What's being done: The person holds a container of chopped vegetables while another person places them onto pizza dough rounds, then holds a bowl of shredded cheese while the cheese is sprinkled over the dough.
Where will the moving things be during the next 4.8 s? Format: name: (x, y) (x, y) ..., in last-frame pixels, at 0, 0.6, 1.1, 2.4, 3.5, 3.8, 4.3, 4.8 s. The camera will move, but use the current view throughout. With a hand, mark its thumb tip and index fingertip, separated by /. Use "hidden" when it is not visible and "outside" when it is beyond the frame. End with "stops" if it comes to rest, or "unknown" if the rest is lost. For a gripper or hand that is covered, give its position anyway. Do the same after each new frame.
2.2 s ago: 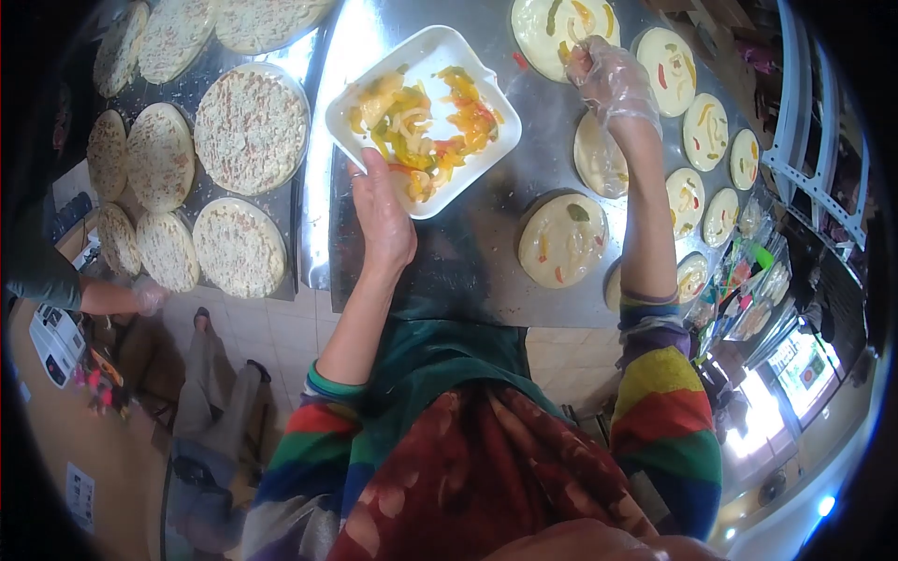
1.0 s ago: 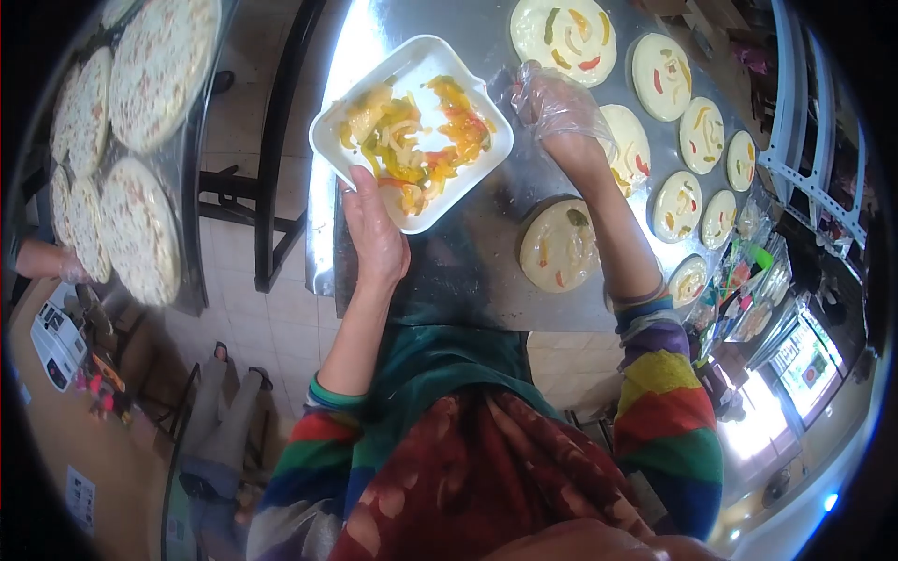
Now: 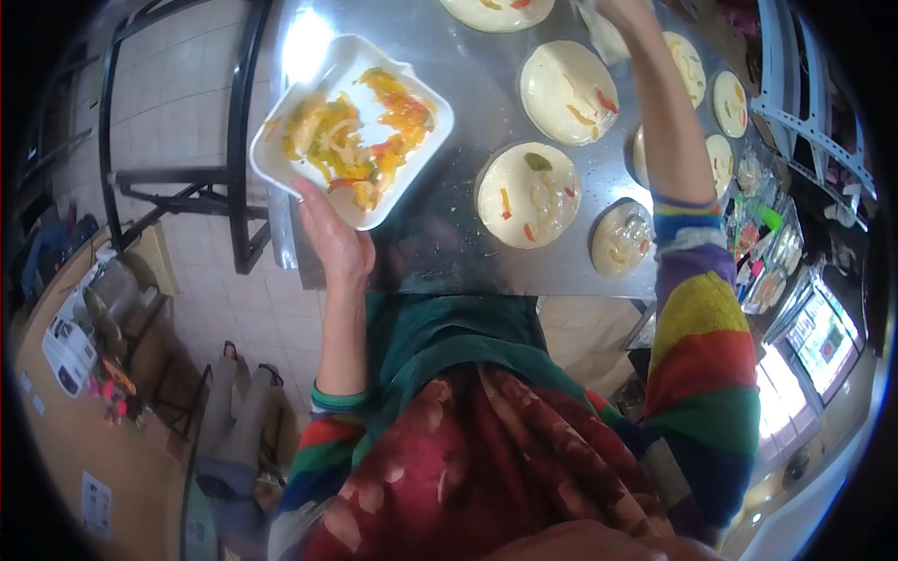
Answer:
white square container of sliced peppers: (352, 132) (394, 241) (373, 326) (493, 310) (457, 240) (435, 242) (449, 247) (482, 257)
left hand: (294, 182)/(325, 152) (339, 287)/(358, 237) (331, 359)/(342, 313) (445, 350)/(448, 293) (407, 278)/(416, 242) (387, 287)/(397, 247) (394, 296)/(416, 245) (438, 298)/(435, 247)
right hand: outside (472, 265)/(465, 233) (388, 395)/(380, 380) (486, 347)/(499, 311) (592, 114)/(590, 100) (568, 70)/(567, 56) (501, 246)/(489, 215) (468, 270)/(439, 252)

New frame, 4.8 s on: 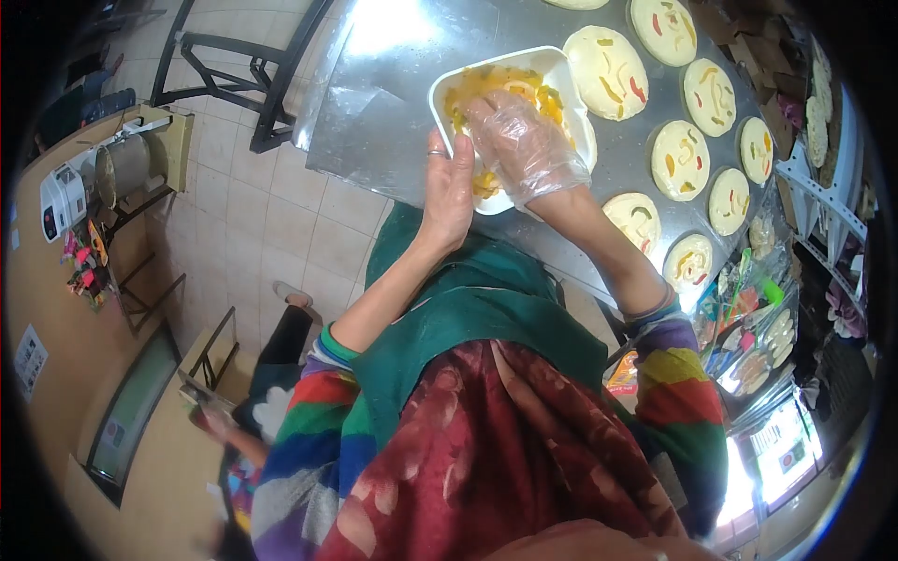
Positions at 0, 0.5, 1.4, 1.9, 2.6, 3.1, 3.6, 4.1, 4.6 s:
white square container of sliced peppers: (511, 126) (505, 125) (465, 117) (456, 119) (455, 119) (463, 116) (468, 129) (477, 134) (498, 143)
left hand: (460, 137)/(468, 116) (461, 128)/(472, 116) (413, 127)/(430, 117) (402, 132)/(421, 119) (435, 139)/(421, 113) (437, 140)/(423, 129) (409, 140)/(433, 128) (420, 138)/(447, 129) (434, 144)/(461, 138)
right hand: (491, 150)/(473, 107) (495, 116)/(494, 108) (606, 53)/(603, 51) (592, 72)/(602, 70) (475, 125)/(475, 109) (487, 122)/(487, 120) (502, 147)/(499, 140) (532, 164)/(525, 154) (578, 160)/(569, 147)

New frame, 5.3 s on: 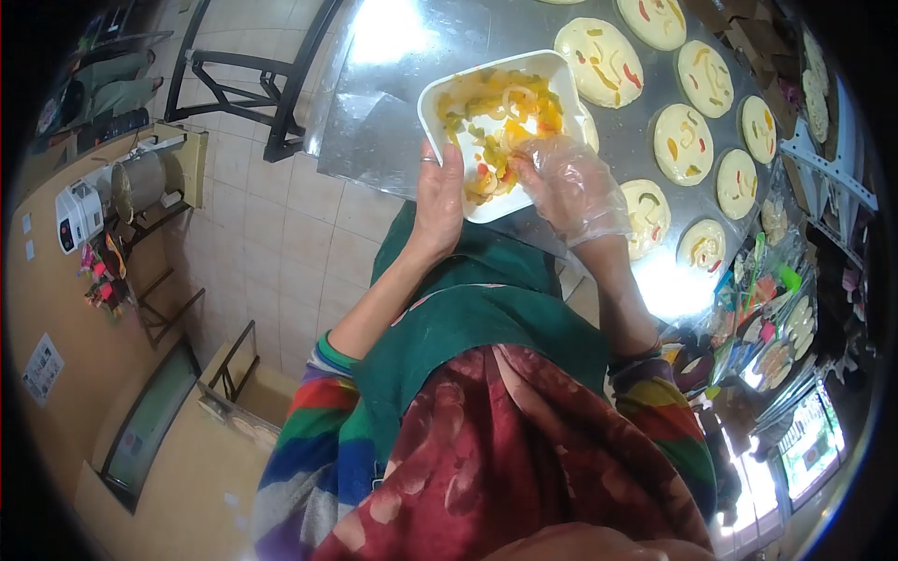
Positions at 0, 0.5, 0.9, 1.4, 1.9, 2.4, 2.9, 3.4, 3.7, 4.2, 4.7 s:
white square container of sliced peppers: (498, 133) (505, 130) (490, 120) (459, 115) (465, 116) (471, 117) (496, 117) (487, 121) (460, 120) (424, 132) (425, 161)
left hand: (451, 143)/(462, 129) (458, 141)/(466, 130) (434, 125)/(453, 116) (400, 128)/(422, 119) unknown
right hand: (523, 168)/(529, 157) (510, 159)/(517, 145) (624, 81)/(623, 78) (634, 49)/(632, 40) (638, 88)/(641, 92) (628, 87)/(629, 85) (535, 150)/(525, 135) (560, 117)/(558, 110) (600, 49)/(601, 40) (600, 60)/(596, 52) (461, 185)/(472, 157)

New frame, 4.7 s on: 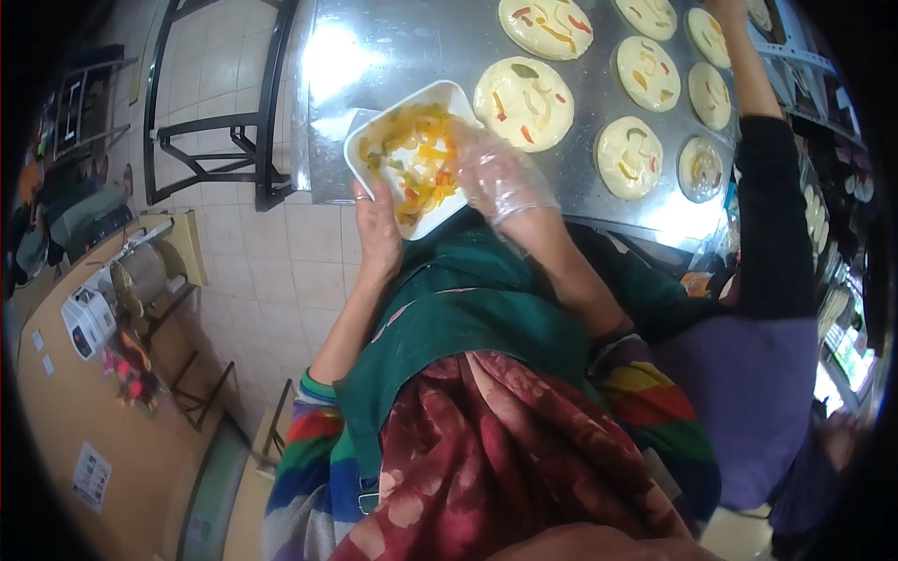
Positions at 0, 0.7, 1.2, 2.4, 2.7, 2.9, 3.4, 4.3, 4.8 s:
white square container of sliced peppers: (414, 157) (412, 190) (404, 193) (396, 176) (380, 175) (383, 175) (383, 177) (489, 189) (609, 176)
yellow pepper strip: hidden hidden hidden (555, 130) (567, 123) (570, 120) (562, 124) (555, 120) (555, 120)
left hand: (377, 179)/(378, 161) (358, 205)/(387, 196) (350, 215)/(388, 192) (338, 194)/(370, 193) (325, 197)/(357, 184) (326, 197)/(360, 181) (330, 198)/(362, 187) (442, 189)/(443, 169) (584, 172)/(579, 160)
right hand: (456, 166)/(457, 138) (430, 178)/(416, 159) (416, 206)/(402, 181) (547, 135)/(549, 136) (562, 128)/(563, 129) (567, 125)/(575, 126) (567, 132)/(569, 130) (469, 234)/(466, 219) (637, 193)/(623, 188)

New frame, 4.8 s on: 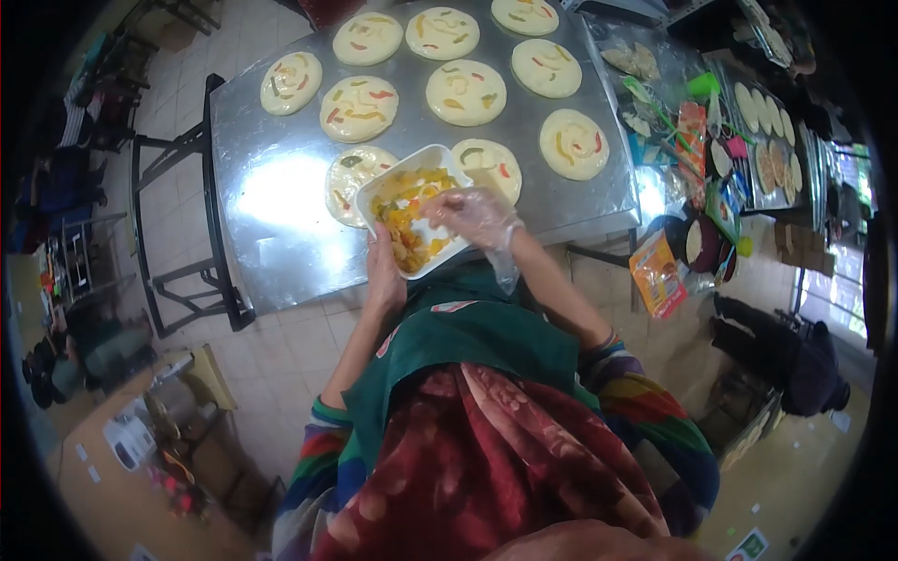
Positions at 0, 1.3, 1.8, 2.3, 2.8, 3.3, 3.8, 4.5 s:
white square container of sliced peppers: (418, 210) (409, 174) (437, 156) (457, 147) (497, 142) (540, 135) (516, 126) (523, 125)
left hand: (376, 223)/(393, 212) (371, 198)/(380, 191) (403, 168)/(408, 161) (414, 149)/(431, 145) (459, 145)/(468, 142) (510, 136)/(516, 137) (488, 132)/(488, 133) (488, 130)/(493, 128)
right hand: (430, 213)/(424, 215) (469, 89)/(472, 91) (431, 173)/(420, 159) (478, 131)/(472, 123) (504, 128)/(498, 115) (556, 118)/(552, 119) (573, 67)/(569, 63) (585, 76)/(573, 69)

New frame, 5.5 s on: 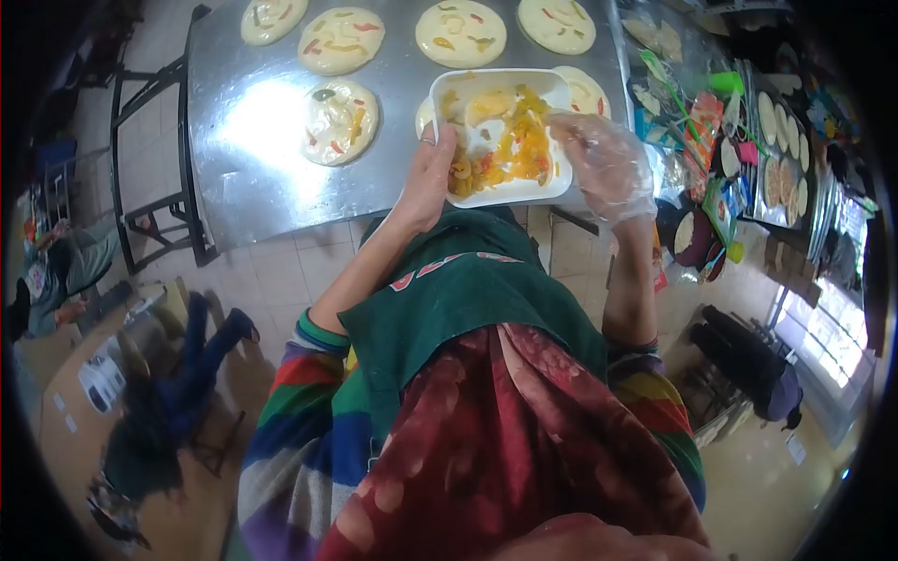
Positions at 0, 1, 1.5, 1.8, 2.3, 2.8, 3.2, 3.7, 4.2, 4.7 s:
white square container of sliced peppers: (501, 137) (666, 194) (650, 179) (659, 181) stops
maroon bowl of shredded cheese: (690, 236) (690, 236) (690, 236) (690, 236) (700, 241) (633, 167) (535, 158) (472, 142) (501, 144) (548, 151)
left hand: (449, 126)/(464, 119) (590, 126)/(582, 110) (611, 131)/(595, 117) (620, 128)/(605, 117) (636, 137)/(628, 127) (624, 148)/(605, 124) (481, 137)/(491, 131) (440, 150)/(412, 125) (467, 142)/(454, 127) (505, 147)/(498, 132)
right hand: (564, 138)/(556, 119) (668, 224)/(672, 223) (642, 205)/(651, 206) (693, 255)/(702, 254) (683, 259)/(678, 258) (646, 195)/(654, 185) (637, 166)/(631, 150) (670, 218)/(668, 213) (654, 182)/(654, 176) (647, 173)/(648, 169)

